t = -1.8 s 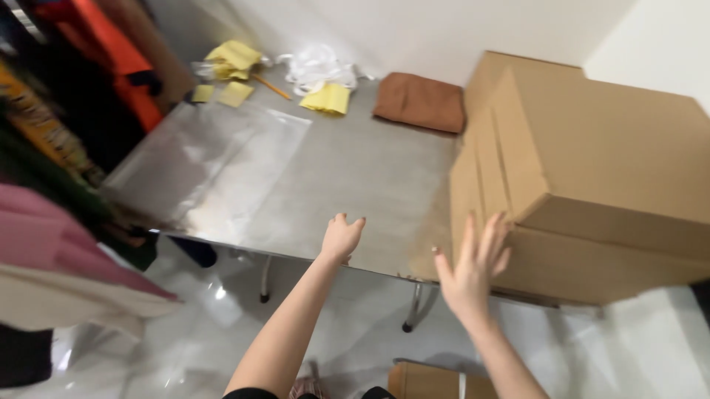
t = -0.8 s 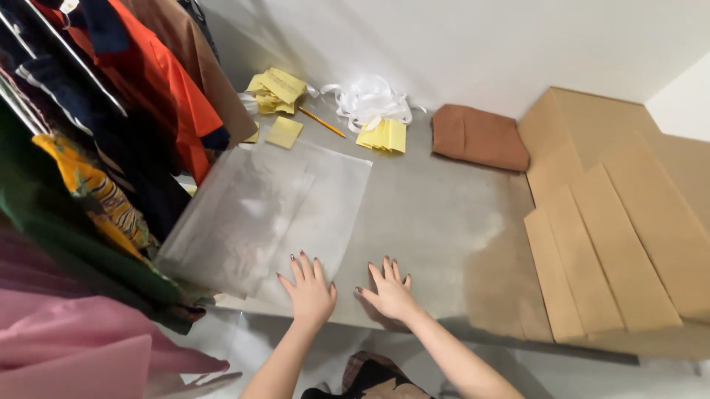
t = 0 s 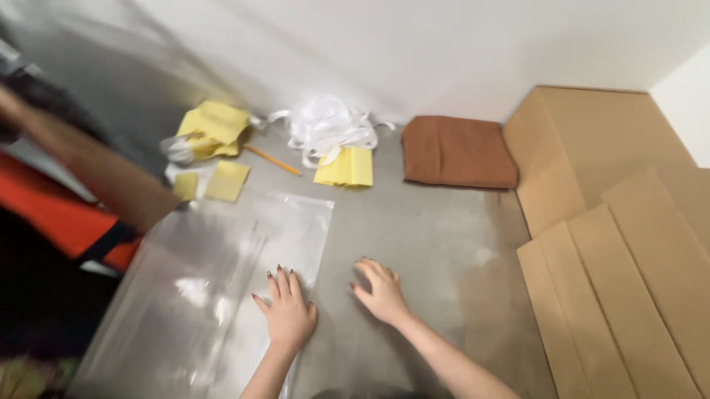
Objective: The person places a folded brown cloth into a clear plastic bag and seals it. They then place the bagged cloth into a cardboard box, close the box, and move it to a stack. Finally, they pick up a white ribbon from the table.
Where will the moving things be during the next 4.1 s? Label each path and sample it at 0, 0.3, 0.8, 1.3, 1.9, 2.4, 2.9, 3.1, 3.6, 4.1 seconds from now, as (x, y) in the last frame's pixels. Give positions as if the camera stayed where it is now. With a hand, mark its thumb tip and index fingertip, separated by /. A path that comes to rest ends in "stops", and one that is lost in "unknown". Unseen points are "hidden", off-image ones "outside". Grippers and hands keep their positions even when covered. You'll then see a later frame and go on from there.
folded brown cloth: (458, 152) (458, 152) (458, 153) (460, 166) (446, 225) stops
clear plastic zip bag: (255, 294) (255, 294) (255, 294) (255, 294) (272, 287) (280, 268) (312, 250) (298, 257) (294, 250) (293, 249)
left hand: (307, 307)/(290, 274) (316, 265)/(304, 234) (311, 244)/(305, 224) (307, 247)/(306, 226) (315, 285)/(320, 259) (305, 321)/(319, 291) (302, 329)/(306, 292) (304, 315)/(305, 291) (362, 300)/(343, 290) (354, 292)/(349, 288)
right hand: (354, 285)/(355, 266) (412, 204)/(428, 178) (430, 166)/(425, 146) (441, 184)/(434, 169) (392, 254)/(391, 222) (328, 234)/(331, 240) (378, 265)/(377, 265) (350, 275)/(352, 275) (362, 266)/(354, 272) (361, 269)/(354, 271)

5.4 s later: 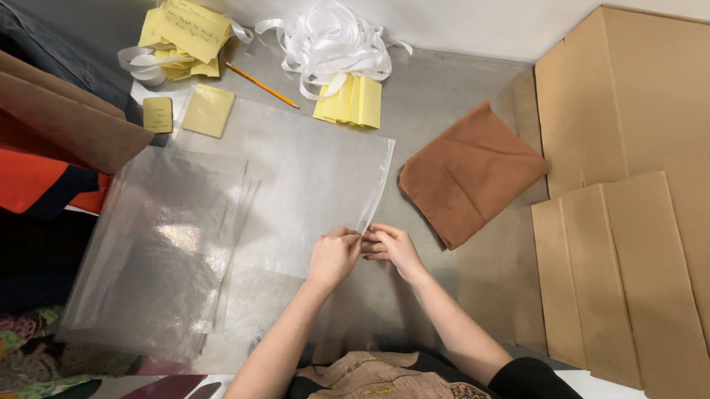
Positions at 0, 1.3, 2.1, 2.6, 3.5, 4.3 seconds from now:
clear plastic zip bag: (291, 188) (293, 196) (287, 194) (276, 195) (289, 197) (290, 196)
left hand: (359, 241)/(360, 241) (355, 282)/(358, 292) (339, 285)/(337, 296) (325, 293)/(324, 305) (355, 257)/(337, 258) (356, 247)/(348, 248)
right hand: (373, 232)/(368, 226) (354, 277)/(358, 286) (369, 222)/(374, 230) (386, 155)/(393, 167) (373, 214)/(370, 219) (376, 234)/(368, 228)

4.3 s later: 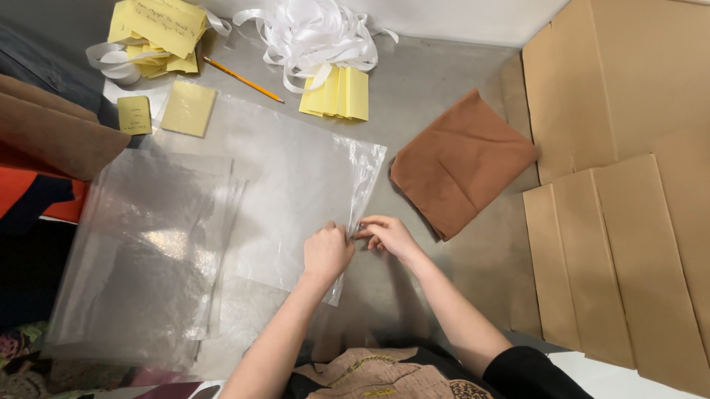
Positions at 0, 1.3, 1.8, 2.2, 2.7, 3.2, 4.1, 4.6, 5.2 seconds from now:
folded brown cloth: (461, 165) (461, 165) (461, 165) (464, 159) (434, 205) (425, 211) (419, 213) (428, 206) (411, 194)
clear plastic zip bag: (277, 194) (263, 182) (256, 174) (258, 174) (255, 176) (251, 179) stops
left hand: (348, 242)/(340, 244) (299, 205)/(299, 225) (315, 196)/(318, 216) (333, 194)/(334, 212) (328, 194)/(324, 215) (328, 202)/(326, 219) (333, 205)/(330, 220) (337, 204)/(334, 220) (341, 209)/(338, 224)
right hand: (367, 229)/(359, 222) (365, 195)/(365, 203) (461, 206)/(499, 201) (453, 191)/(468, 198) (402, 267)/(394, 274) (388, 192)/(381, 154) (393, 205)/(386, 195) (421, 186)/(407, 171) (391, 168)/(386, 155)

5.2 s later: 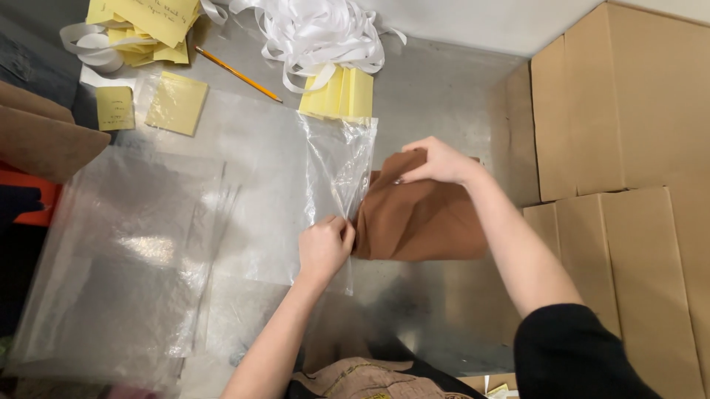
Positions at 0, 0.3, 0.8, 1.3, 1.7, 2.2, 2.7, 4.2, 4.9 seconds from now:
folded brown cloth: (420, 213) (416, 209) (415, 205) (419, 205) (407, 205) (408, 206) (408, 207) (402, 200) (403, 204)
clear plastic zip bag: (248, 191) (250, 191) (245, 186) (246, 181) (243, 188) (243, 192) (247, 192) (246, 196) (243, 206)
left hand: (345, 225)/(341, 240) (348, 225)/(346, 240) (346, 189)/(342, 195) (355, 168)/(349, 176) (357, 185)/(351, 191) (362, 175)/(353, 176) (359, 172)/(356, 174) (353, 196)/(349, 195) (356, 271)/(355, 274)
right hand: (401, 185)/(397, 170) (376, 178)/(381, 158) (381, 168)/(388, 153) (375, 168)/(382, 160) (377, 164)/(379, 145) (378, 175)/(384, 170) (385, 180)/(381, 169) (388, 177)/(391, 146) (381, 246)/(364, 225)

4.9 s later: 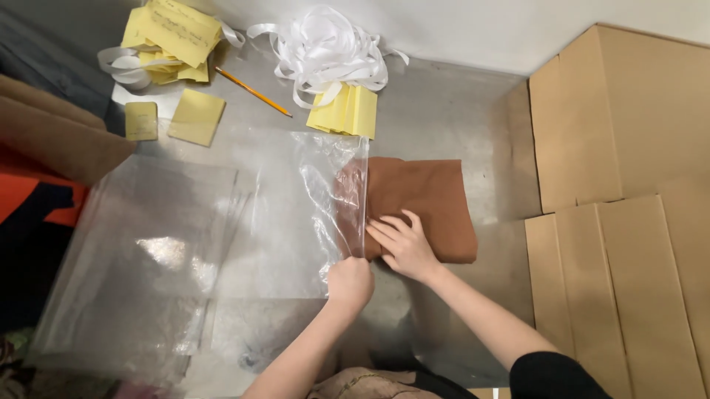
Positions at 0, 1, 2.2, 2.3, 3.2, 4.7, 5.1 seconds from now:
folded brown cloth: (405, 211) (384, 207) (354, 201) (351, 199) (325, 203) (269, 204) (209, 206)
clear plastic zip bag: (255, 211) (257, 213) (257, 213) (257, 211) (255, 216) (240, 220) (234, 219)
left hand: (360, 275)/(359, 278) (364, 269)/(359, 271) (372, 274)/(364, 274) (370, 273)/(364, 274) (368, 278)/(364, 283) (366, 281)/(362, 284) (375, 285)/(371, 291)
right hand: (384, 250)/(368, 229) (406, 233)/(404, 208) (376, 241)/(385, 225) (370, 240)/(379, 225) (385, 226)/(401, 206) (316, 256)/(296, 187) (248, 259)/(234, 190)

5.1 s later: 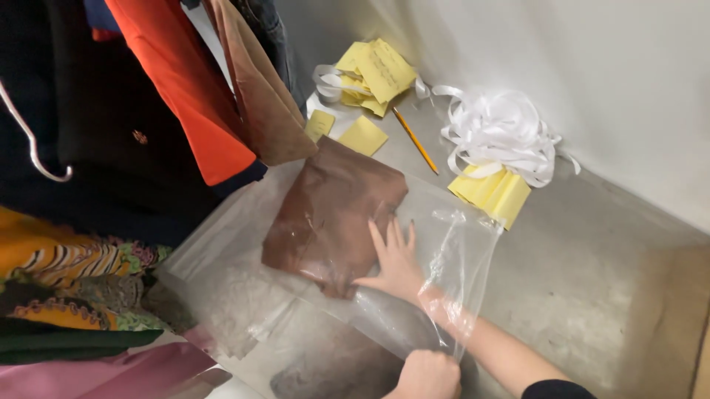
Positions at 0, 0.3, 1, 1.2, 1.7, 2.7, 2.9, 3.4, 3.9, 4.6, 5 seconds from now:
folded brown cloth: (334, 217) (313, 207) (314, 209) (314, 209) (314, 209) (314, 209) (313, 216) (348, 233) (388, 276) (373, 270) (373, 263)
clear plastic zip bag: (361, 246) (361, 238) (372, 240) (370, 238) (368, 233) (367, 243) (373, 249) (401, 282) (444, 330) (381, 284) (381, 275)
left hand: (452, 381)/(444, 383) (443, 379)/(439, 378) (464, 301)/(455, 299) (492, 232)/(488, 224) (506, 218)/(501, 218) (479, 252)/(473, 226) (412, 320)/(405, 278) (400, 365)/(392, 312) outside/(472, 390) (360, 349)/(379, 356) (357, 348)/(348, 372)
right hand: (349, 284)/(370, 219) (324, 273)/(348, 210) (508, 250)/(503, 245) (497, 230)/(495, 230) (501, 230)/(498, 229) (467, 341)/(459, 336) (468, 297)/(462, 300) (496, 341)/(493, 346) (554, 386)/(547, 388) (417, 273)/(425, 237) (399, 260)/(402, 228)

